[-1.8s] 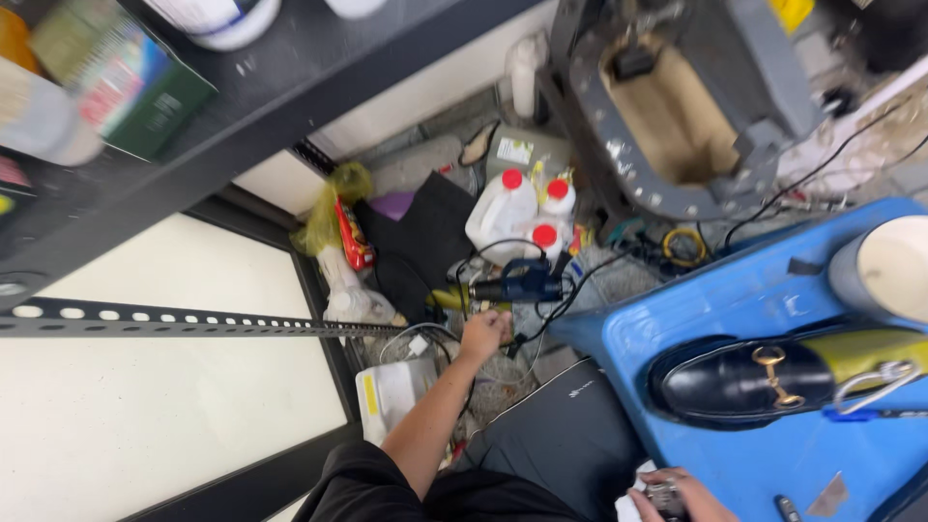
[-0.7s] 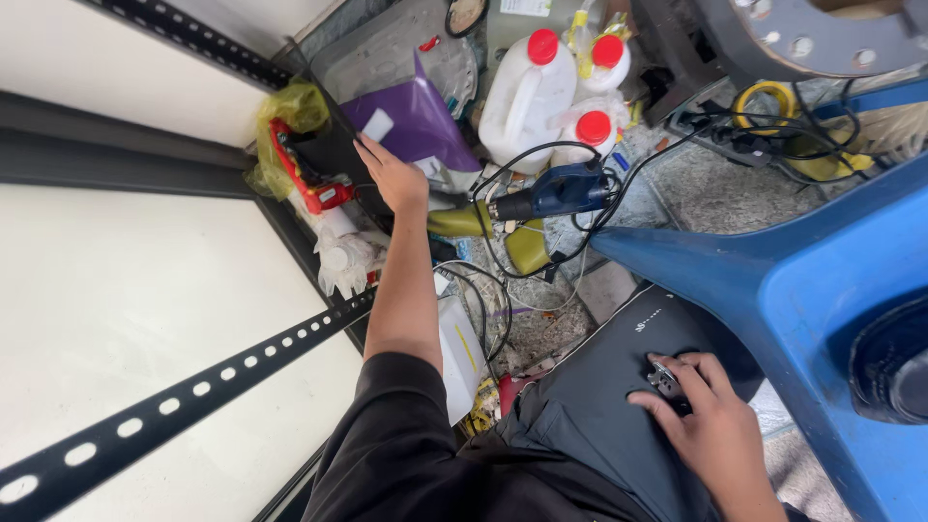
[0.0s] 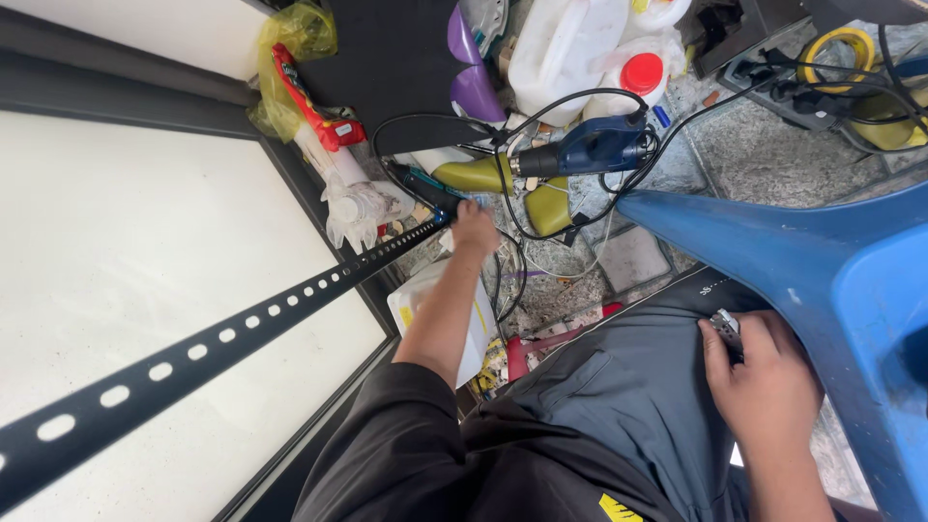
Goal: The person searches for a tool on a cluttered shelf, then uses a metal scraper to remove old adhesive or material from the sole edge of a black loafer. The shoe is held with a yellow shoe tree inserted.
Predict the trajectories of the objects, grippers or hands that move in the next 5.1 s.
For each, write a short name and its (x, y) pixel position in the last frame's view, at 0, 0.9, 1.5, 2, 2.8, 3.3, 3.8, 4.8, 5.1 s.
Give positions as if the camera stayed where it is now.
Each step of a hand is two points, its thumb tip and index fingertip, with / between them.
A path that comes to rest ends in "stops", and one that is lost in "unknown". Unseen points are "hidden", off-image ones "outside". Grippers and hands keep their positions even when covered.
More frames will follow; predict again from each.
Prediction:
red and black utility knife: (728, 332) (736, 336) (732, 343) (730, 340) (720, 334) (728, 341) (702, 355) (878, 477) outside
dark blue heat gun: (592, 151) (592, 151) (600, 152) (679, 132) (672, 160) stops
olive yellow shoe tree toe piece: (473, 174) (473, 174) (473, 174) (473, 174) (479, 188) (487, 204) (512, 249) stops
left hand: (490, 233)/(491, 207) (542, 163)/(537, 172) (605, 165)/(563, 129) (670, 116)/(641, 119) (519, 220)/(503, 175) (505, 199)/(498, 185) (515, 122)/(515, 118) outside outside
right hand: (708, 326)/(734, 332) (704, 331)/(732, 322) (706, 338)/(732, 333) (706, 335)/(728, 329) (703, 340)/(724, 326) (709, 344)/(730, 327) (703, 385)/(721, 349) outside outside

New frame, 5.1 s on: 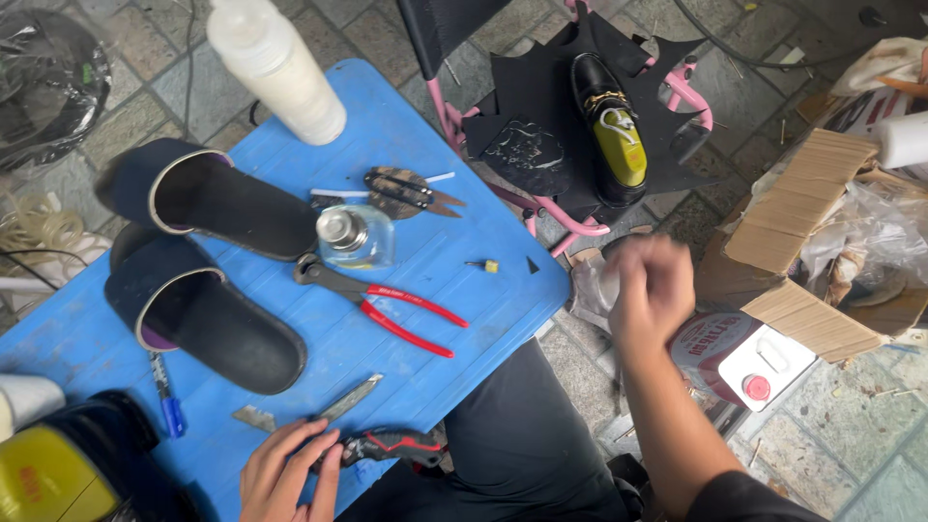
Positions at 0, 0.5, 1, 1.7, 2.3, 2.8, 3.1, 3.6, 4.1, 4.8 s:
jagged black rubber offcut sheet: (587, 109) (587, 109) (587, 109) (827, 128) (803, 151) hidden hidden hidden hidden hidden
small black patch with glue marks: (522, 148) (576, 153) (610, 135) hidden hidden hidden hidden hidden hidden hidden
left hand: (338, 443)/(331, 428) (358, 387)/(369, 376) (361, 388)/(373, 380) (353, 390)/(363, 387) (368, 362)/(377, 351) (360, 395)/(358, 372) (228, 407)/(222, 389) outside outside outside
right hand: (603, 258)/(609, 254) (561, 177)/(588, 136) (607, 151)/(624, 138) (802, 150)/(810, 151) (677, 157)/(706, 164) (621, 182)/(633, 143) unknown

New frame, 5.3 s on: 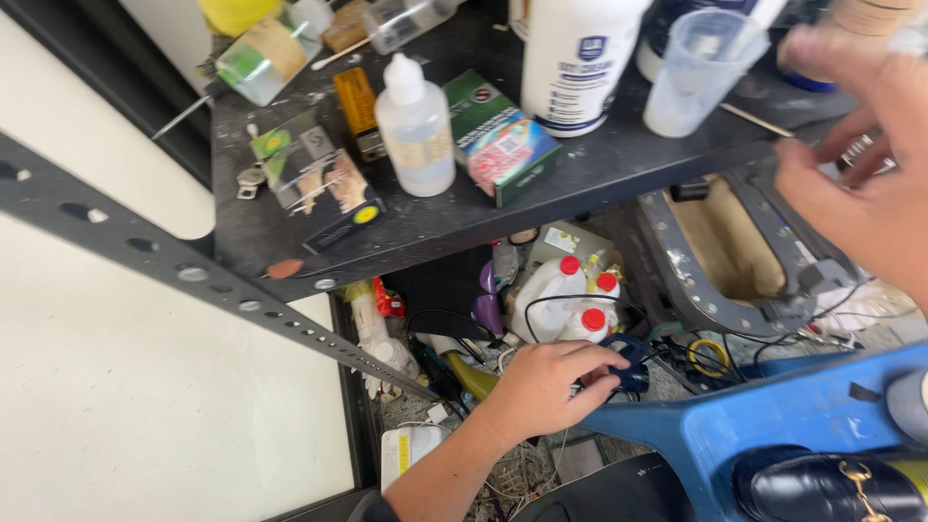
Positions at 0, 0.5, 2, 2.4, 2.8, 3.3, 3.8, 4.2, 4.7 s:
left hand: (614, 386)/(621, 367) (662, 337)/(671, 313) outside outside outside outside outside outside outside
right hand: (792, 155)/(807, 54) (858, 137)/(892, 104) outside outside outside outside outside outside outside

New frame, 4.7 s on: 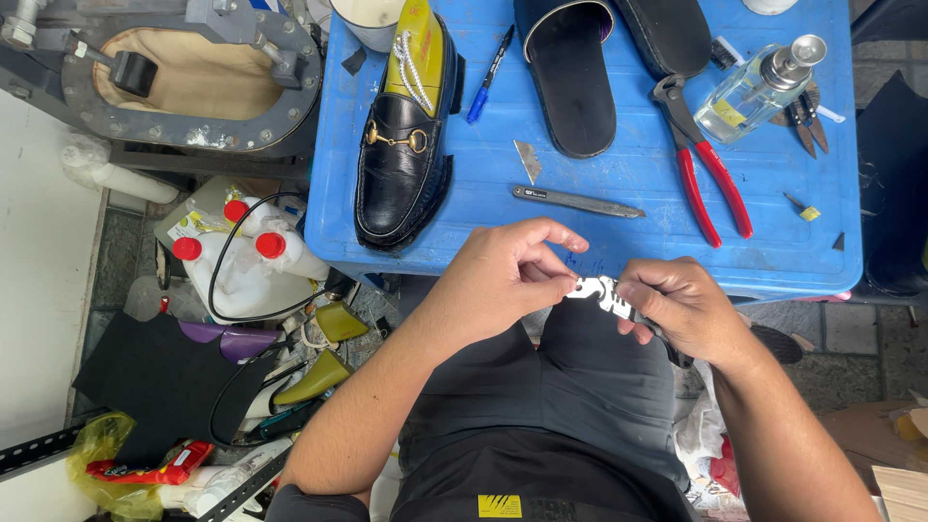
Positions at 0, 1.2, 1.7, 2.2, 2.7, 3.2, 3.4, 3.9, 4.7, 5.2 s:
red and black utility knife: (642, 316) (679, 287) (668, 262) (677, 250) (670, 219) (671, 222) (666, 248) (663, 232) (625, 175) (617, 172)
black loafer with yellow shoe tree: (405, 128) (405, 128) (405, 128) (405, 128) (468, 132) (564, 146) (577, 126) (569, 119) (545, 130) (532, 121)
small metal hook blade: (584, 289) (648, 251) (631, 218) (636, 209) (636, 201) hidden hidden hidden hidden hidden
left hand: (572, 286)/(583, 251) (651, 236)/(625, 191) (630, 213)/(612, 187) (519, 167)/(497, 148) (491, 156)/(435, 118) (566, 192)/(536, 161) (593, 190)/(544, 148) (590, 214)/(533, 139) (573, 206)/(514, 139) (567, 203)/(512, 137)
right hand: (624, 286)/(617, 306) (659, 251)/(652, 276) (656, 225)/(644, 254) (655, 222)/(635, 222) (659, 227)/(666, 191) (634, 234)/(630, 173) (616, 241)/(613, 186) (622, 212)/(614, 179) (619, 182)/(598, 165) (611, 195)/(596, 158)

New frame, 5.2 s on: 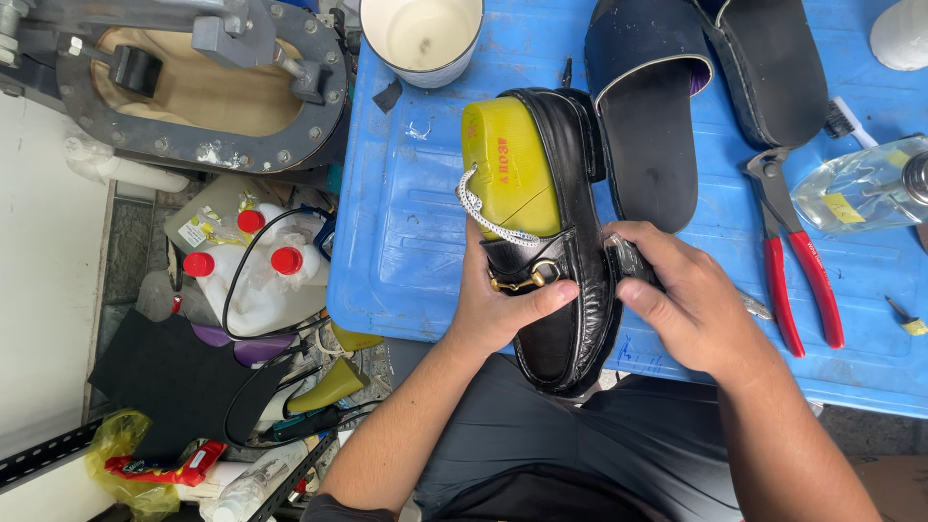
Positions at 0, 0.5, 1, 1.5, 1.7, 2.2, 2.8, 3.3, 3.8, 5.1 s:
left hand: (568, 291)/(518, 193) (564, 288)/(517, 191) (563, 284)/(518, 195) (563, 281)/(519, 194) (561, 279)/(520, 194) (563, 278)/(520, 192) (562, 277)/(520, 192) (562, 274)/(520, 190) (561, 270)/(523, 191) (562, 257)/(518, 182)
right hand: (617, 290)/(608, 234) (590, 369)/(607, 230) (577, 361)/(612, 234) (577, 360)/(610, 237) (578, 360)/(611, 235) (579, 358)/(611, 237) (579, 354)/(612, 240) (580, 353)/(613, 241) (585, 345)/(617, 241) (581, 367)/(614, 240)

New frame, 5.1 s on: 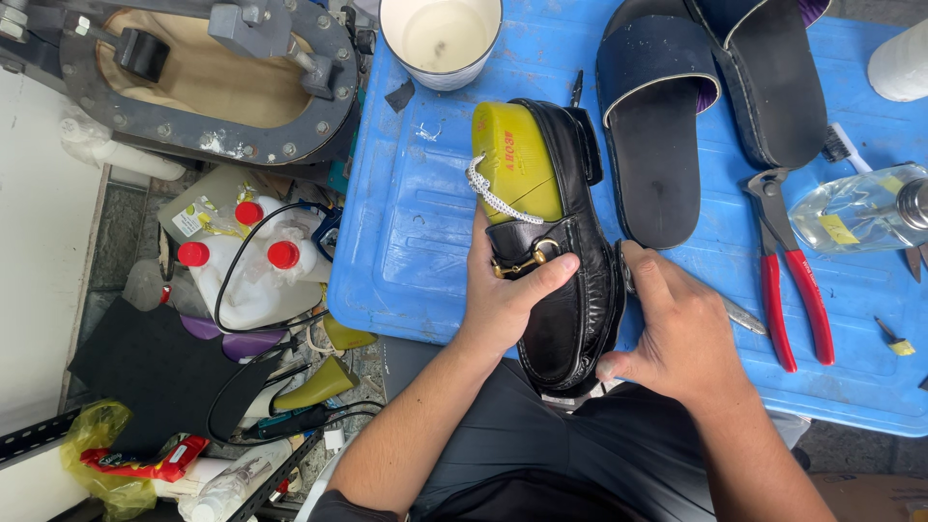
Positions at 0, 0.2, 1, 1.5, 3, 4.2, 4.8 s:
red and black utility knife: (628, 270) (627, 271) (628, 273) (628, 274) (641, 277) (646, 285) (654, 289)
left hand: (572, 260)/(530, 185) (572, 259)/(530, 184) (569, 254)/(522, 179) (567, 247)/(519, 177) (570, 235)/(505, 166) (576, 229)/(504, 158) (578, 220)/(497, 149)
right hand: (587, 371)/(623, 246) (589, 364)/(621, 246) (597, 355)/(626, 247) (600, 350)/(627, 246) (612, 306)/(632, 239) (630, 336)/(640, 243) (624, 283)/(635, 237)

